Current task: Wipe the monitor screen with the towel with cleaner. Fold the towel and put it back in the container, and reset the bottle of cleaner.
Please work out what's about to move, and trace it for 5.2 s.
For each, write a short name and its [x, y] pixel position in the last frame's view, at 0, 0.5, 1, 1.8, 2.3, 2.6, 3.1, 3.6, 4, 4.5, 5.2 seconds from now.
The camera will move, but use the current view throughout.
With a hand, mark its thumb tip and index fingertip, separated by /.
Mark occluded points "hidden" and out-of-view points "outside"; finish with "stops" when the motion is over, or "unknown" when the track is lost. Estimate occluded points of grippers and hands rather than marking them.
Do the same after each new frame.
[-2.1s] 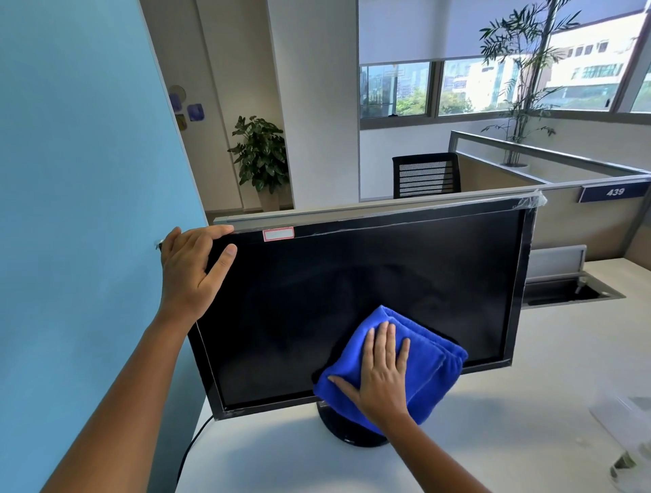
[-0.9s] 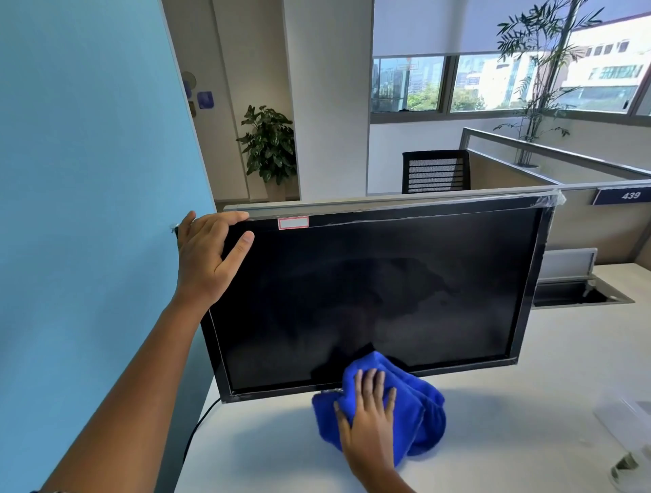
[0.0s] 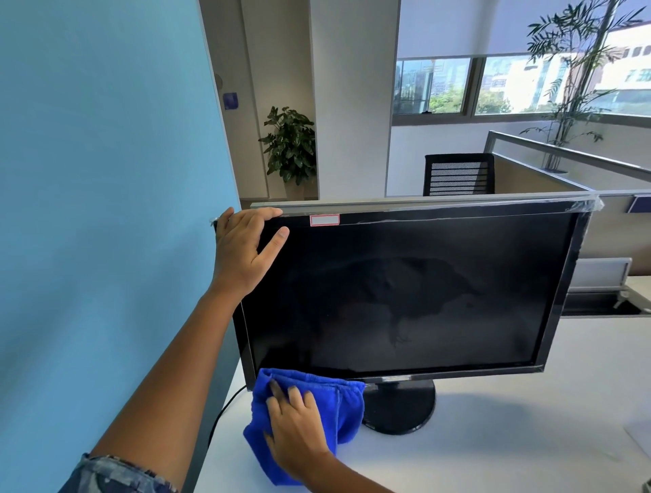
blue towel: [303, 419] [291, 394] [323, 335] [496, 281] [473, 339] [432, 356] [344, 348] [349, 389] [441, 444] outside outside
left hand: [281, 227]/[279, 216] [282, 227]/[279, 216] [282, 226]/[280, 215] [283, 226]/[279, 215] [283, 225]/[279, 216] [284, 226]/[280, 216] [287, 232]/[278, 219] [287, 235]/[277, 216] [292, 239]/[278, 212] [442, 341]/[416, 294] [506, 481]/[485, 440]
right hand: [258, 459]/[272, 429] [268, 380]/[296, 346] [293, 326]/[326, 292] [471, 247]/[534, 233] [461, 301]/[515, 305] [389, 331]/[461, 321] [319, 321]/[358, 292] [388, 336]/[357, 336] [497, 389]/[479, 409] outside/[503, 472] outside/[531, 453]

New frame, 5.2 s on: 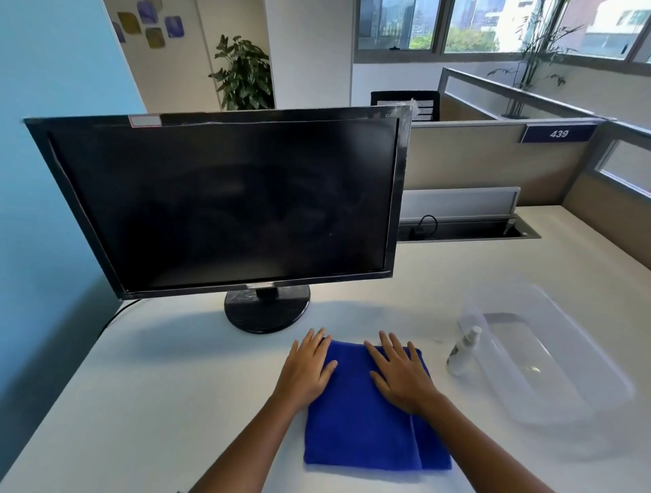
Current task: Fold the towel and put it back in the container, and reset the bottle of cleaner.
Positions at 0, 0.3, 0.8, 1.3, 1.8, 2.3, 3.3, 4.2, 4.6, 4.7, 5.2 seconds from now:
blue towel: [371, 409] [375, 410] [369, 385] [359, 391] [368, 396] [373, 394] [368, 390] [515, 346] [573, 345] [560, 344] [565, 355]
left hand: [336, 356]/[330, 330] [337, 362]/[333, 332] [330, 333]/[331, 328] [313, 395]/[332, 370] [337, 443]/[334, 408] [349, 396]/[346, 366] [341, 432]/[355, 400] [474, 370]/[514, 340] [547, 348]/[581, 333] [542, 346]/[573, 331] [569, 388]/[549, 385]
right hand: [371, 371]/[367, 338] [382, 380]/[371, 338] [384, 339]/[377, 331] [398, 388]/[387, 371] [393, 454]/[387, 418] [357, 400]/[358, 381] [382, 439]/[368, 402] [586, 377]/[556, 338] [638, 380]/[622, 368] [644, 384]/[622, 376] [575, 373]/[567, 369]

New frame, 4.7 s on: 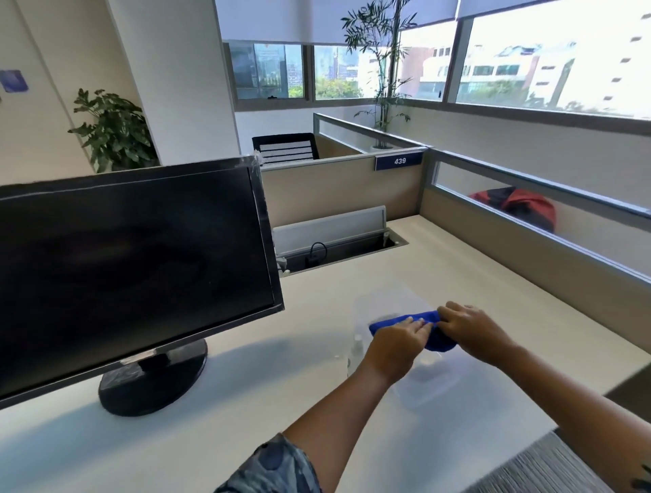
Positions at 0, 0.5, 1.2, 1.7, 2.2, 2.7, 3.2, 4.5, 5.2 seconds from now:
blue towel: [417, 330] [427, 338] [430, 360] [432, 351] stops
small clear bottle cap: [337, 358] [337, 358] hidden hidden hidden [313, 333] [362, 326] [356, 346] hidden
left hand: [405, 336]/[423, 316] [432, 365]/[422, 367] [395, 371]/[391, 344] [276, 423]/[271, 404] [276, 425]/[271, 408] [279, 424]/[276, 410] [365, 360]/[343, 333] [358, 352]/[338, 324] [293, 409]/[289, 395]
right hand: [477, 344]/[461, 342] [440, 350]/[435, 348] [423, 327]/[413, 327] [298, 328]/[291, 320] [327, 359]/[327, 349] [314, 332]/[315, 322] [365, 325]/[363, 316] [348, 350]/[354, 342] [348, 348]/[362, 319]

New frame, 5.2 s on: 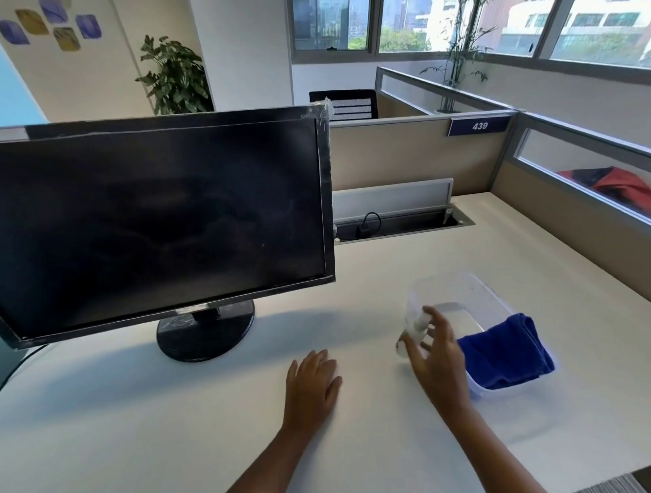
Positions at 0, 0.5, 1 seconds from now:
small white spray bottle: [414, 333] [446, 300] [448, 302]
right hand: [404, 336]/[425, 307] [436, 299]/[452, 286] [430, 304]/[453, 288]

